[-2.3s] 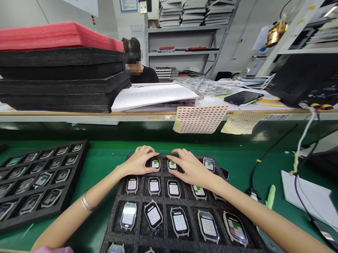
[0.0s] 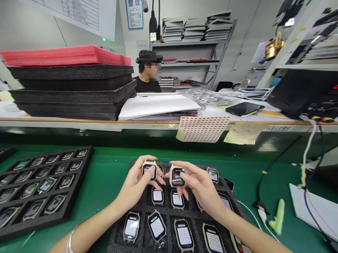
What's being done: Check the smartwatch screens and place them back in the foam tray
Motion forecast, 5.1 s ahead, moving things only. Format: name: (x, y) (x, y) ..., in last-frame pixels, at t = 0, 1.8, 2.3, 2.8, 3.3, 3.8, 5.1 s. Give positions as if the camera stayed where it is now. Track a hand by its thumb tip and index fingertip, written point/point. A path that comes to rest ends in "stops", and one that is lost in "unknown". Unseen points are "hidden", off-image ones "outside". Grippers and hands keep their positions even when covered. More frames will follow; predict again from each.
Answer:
silver smartwatch: (149, 170) hidden hidden (118, 188) (160, 185) (157, 180) (153, 183)
silver smartwatch: (177, 176) hidden hidden (179, 171) (184, 179) (181, 178) (176, 176)

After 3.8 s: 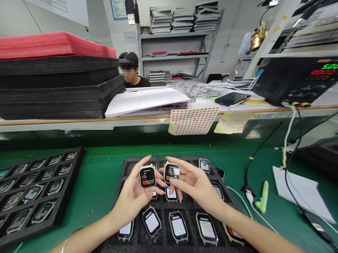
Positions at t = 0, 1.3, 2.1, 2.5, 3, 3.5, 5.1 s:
silver smartwatch: (148, 176) (145, 179) (136, 176) (136, 179) (137, 178) (130, 180) (128, 191)
silver smartwatch: (172, 172) (167, 169) (165, 175) (165, 176) (165, 178) (147, 164) (133, 167)
silver smartwatch: (151, 190) (151, 190) (151, 190) (151, 190) (151, 190) (151, 190) (154, 168)
silver smartwatch: (171, 193) (171, 193) (171, 193) (171, 193) (171, 193) (171, 193) (175, 159)
left hand: (156, 184)/(151, 156) (155, 188)/(148, 157) (144, 180)/(142, 163) (142, 185)/(140, 163) (145, 187)/(140, 160) (137, 192)/(131, 162) (160, 181)/(156, 164)
right hand: (172, 179)/(167, 156) (166, 184)/(162, 153) (164, 185)/(158, 160) (163, 185)/(157, 161) (164, 188)/(158, 163) (145, 174)/(140, 155) (173, 167)/(168, 155)

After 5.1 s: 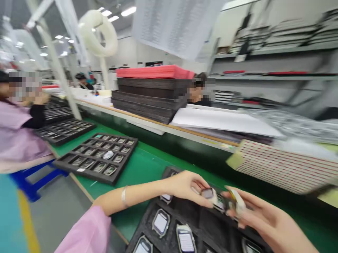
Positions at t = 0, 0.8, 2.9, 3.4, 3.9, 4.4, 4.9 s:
silver smartwatch: (208, 195) (214, 196) hidden hidden (194, 187) (209, 198) (212, 203)
silver smartwatch: (237, 202) (252, 216) hidden hidden (263, 218) (253, 222) (255, 229)
left hand: (214, 212)/(210, 192) (212, 209)/(220, 190) unknown
right hand: (233, 209)/(225, 192) (251, 213)/(239, 194) unknown

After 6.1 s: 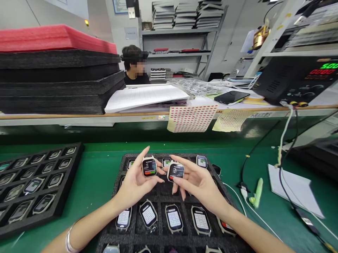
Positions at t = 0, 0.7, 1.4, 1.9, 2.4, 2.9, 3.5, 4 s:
silver smartwatch: (149, 167) (148, 168) (144, 173) (149, 187) stops
silver smartwatch: (176, 172) (172, 177) (164, 181) (163, 186) stops
left hand: (157, 176)/(150, 146) (155, 166)/(153, 148) (154, 182)/(143, 151) (160, 195)/(164, 174) (164, 199)/(165, 170) (160, 195)/(161, 172) (163, 200)/(169, 185) (167, 227)/(177, 190)
right hand: (175, 178)/(170, 154) (174, 185)/(167, 159) (167, 191)/(157, 175) (188, 196)/(179, 177) (166, 191)/(163, 164) (166, 186)/(163, 163) (187, 186)/(181, 174) (221, 188)/(213, 179)

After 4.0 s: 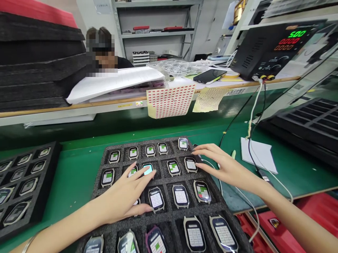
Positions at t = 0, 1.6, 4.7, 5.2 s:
silver smartwatch: (173, 167) (156, 152) hidden hidden
silver smartwatch: (191, 164) (200, 155) hidden hidden
left hand: (149, 206)/(157, 172) (160, 157)/(155, 142) unknown
right hand: (199, 163)/(192, 156) (196, 171)/(183, 142) unknown

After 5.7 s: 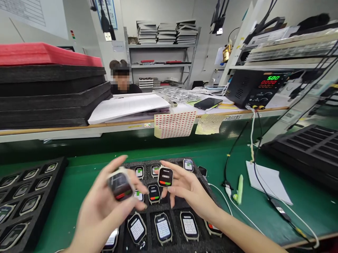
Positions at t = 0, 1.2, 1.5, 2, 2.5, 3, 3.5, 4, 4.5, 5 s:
silver smartwatch: (120, 186) (147, 188) (145, 186) (145, 187) (145, 187) (151, 189) (178, 188) (176, 186) (167, 177) (159, 175)
silver smartwatch: (165, 176) (169, 182) (168, 181) (170, 186) (168, 184) (193, 184) stops
black foam tray of watches: (160, 212) (160, 212) (160, 212) (160, 212) (160, 212) (160, 212) (160, 212) (154, 211) (151, 210) (143, 203)
left hand: (131, 196)/(128, 169) (151, 185)/(149, 166) (155, 194)/(148, 163) (153, 188)/(153, 169) (155, 196)/(148, 163) (162, 199)/(150, 163) (190, 196)/(184, 178) (189, 199)/(181, 176) (176, 186)/(173, 166) (166, 185)/(167, 169)
right hand: (168, 188)/(161, 160) (172, 192)/(164, 167) (169, 191)/(164, 166) (171, 182)/(163, 171) (170, 193)/(162, 169) (192, 193)/(185, 173) (204, 197)/(196, 176) unknown

